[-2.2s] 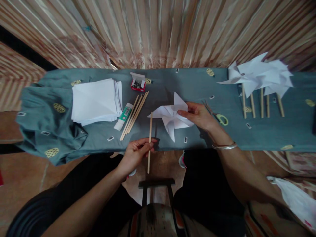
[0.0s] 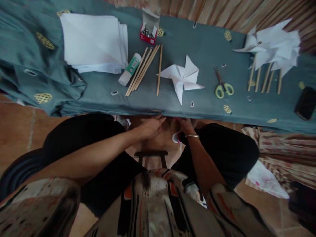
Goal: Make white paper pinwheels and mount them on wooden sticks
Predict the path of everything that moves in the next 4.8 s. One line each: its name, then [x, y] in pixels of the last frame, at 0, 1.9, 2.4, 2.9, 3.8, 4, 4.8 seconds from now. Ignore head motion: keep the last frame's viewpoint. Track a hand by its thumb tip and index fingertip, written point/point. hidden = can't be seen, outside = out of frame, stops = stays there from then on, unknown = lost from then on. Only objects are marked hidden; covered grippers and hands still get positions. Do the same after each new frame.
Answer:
white paper pinwheel: [182, 79] [182, 79] [182, 79] [182, 79] [181, 74] [180, 71] [186, 69]
left hand: [160, 130]/[166, 121] [159, 132]/[166, 127] [162, 131]/[170, 126] [170, 86]/[164, 82] [182, 73]/[167, 65] [180, 70]/[162, 64] [188, 68]/[170, 54]

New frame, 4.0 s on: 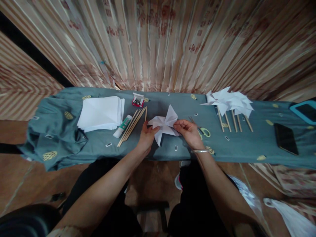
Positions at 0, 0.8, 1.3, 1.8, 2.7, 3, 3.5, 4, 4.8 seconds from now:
white paper pinwheel: [163, 124] [166, 123] [168, 124] [171, 128] [171, 130] [171, 131] [170, 130] [167, 131] [167, 132]
left hand: [161, 127]/[149, 120] [165, 127]/[154, 115] [169, 130]/[166, 128] [173, 135]/[171, 132] [173, 136]/[172, 133] [173, 136]/[171, 133] [173, 137]/[170, 132] [170, 136]/[168, 132] [170, 135]/[167, 135]
right hand: [173, 126]/[175, 125] [176, 132]/[177, 131] [180, 131]/[180, 131] [176, 131]/[174, 131] [175, 133]/[175, 132] [174, 132]/[181, 117] [173, 130]/[183, 115] [168, 132]/[179, 116] [165, 133]/[166, 130]

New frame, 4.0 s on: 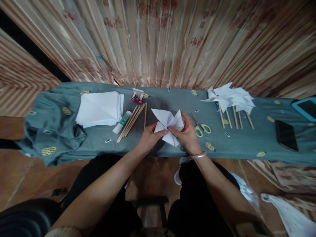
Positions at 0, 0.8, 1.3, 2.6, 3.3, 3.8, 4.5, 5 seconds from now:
white paper pinwheel: [167, 127] [167, 128] [167, 127] [174, 127] [168, 146] [168, 145] [171, 139] [164, 139]
wooden stick: [129, 124] [129, 124] [129, 124] hidden [160, 141] [160, 146] [151, 161] [145, 170]
left hand: [170, 132]/[168, 128] [170, 131]/[168, 130] [170, 132]/[168, 126] [135, 112]/[138, 111] [168, 137]/[167, 134] [167, 141]/[170, 139] [170, 143]/[169, 140] [165, 148]/[163, 144]
right hand: [169, 128]/[180, 112] [165, 129]/[166, 126] [166, 128]/[168, 126] [175, 128]/[175, 126] [179, 149]/[171, 140] [178, 150]/[175, 138] [175, 139]/[174, 138] [165, 140]/[165, 137]

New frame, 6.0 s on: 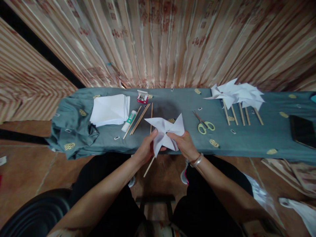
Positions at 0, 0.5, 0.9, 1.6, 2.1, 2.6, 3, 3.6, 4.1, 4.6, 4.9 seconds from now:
wooden stick: [153, 159] [155, 154] [155, 153] [156, 153] [155, 151] [153, 151] [152, 152] [152, 156] [153, 156] [155, 156] [160, 151]
left hand: [159, 129]/[166, 134] [167, 134]/[164, 133] [164, 131]/[164, 132] [165, 134]/[163, 133] [165, 134]/[162, 134] [165, 134]/[161, 136] [164, 135]/[161, 136] [164, 136]/[162, 136] [165, 136]/[162, 137] [165, 135]/[163, 136] [167, 144]/[165, 142]
right hand: [166, 134]/[166, 130] [165, 133]/[165, 129] [164, 132]/[164, 129] [164, 133]/[165, 127] [162, 134]/[164, 129] [162, 134]/[163, 130] [162, 135]/[162, 131] [162, 134]/[162, 131] [162, 134]/[162, 132] [162, 134]/[162, 132] [169, 128]/[169, 127]

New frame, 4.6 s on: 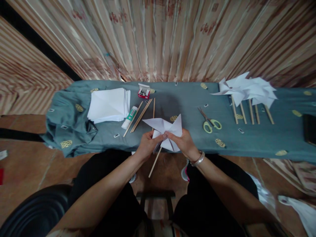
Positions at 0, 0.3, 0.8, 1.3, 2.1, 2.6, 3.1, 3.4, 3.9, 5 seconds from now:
white paper pinwheel: [165, 133] [173, 126] [166, 134] [160, 136] [162, 139] [162, 139] [162, 138] [162, 137] stops
wooden stick: [157, 156] [163, 151] [160, 165] [155, 167] [158, 166] [158, 165] [159, 164] [160, 162] stops
left hand: [169, 135]/[166, 135] [171, 144]/[169, 141] [163, 163]/[166, 164] [158, 166]/[162, 167] [161, 166]/[165, 164] [160, 167]/[165, 164] [160, 165]/[166, 164] stops
right hand: [165, 133]/[165, 131] [173, 126]/[172, 125] [166, 134]/[166, 133] [161, 136]/[163, 133] [163, 138]/[170, 123] [164, 140]/[170, 130] [164, 139]/[169, 130] [164, 139]/[169, 129] [163, 138]/[170, 129] [163, 131]/[170, 131]

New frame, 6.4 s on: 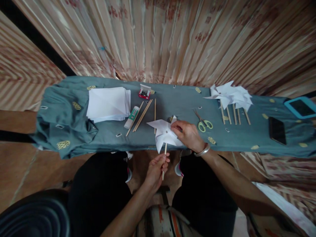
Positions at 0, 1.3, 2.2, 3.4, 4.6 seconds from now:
right hand: [172, 128]/[172, 130] [168, 135]/[169, 135] [170, 134]/[169, 135] [170, 127]/[169, 127] [156, 121]/[157, 113]

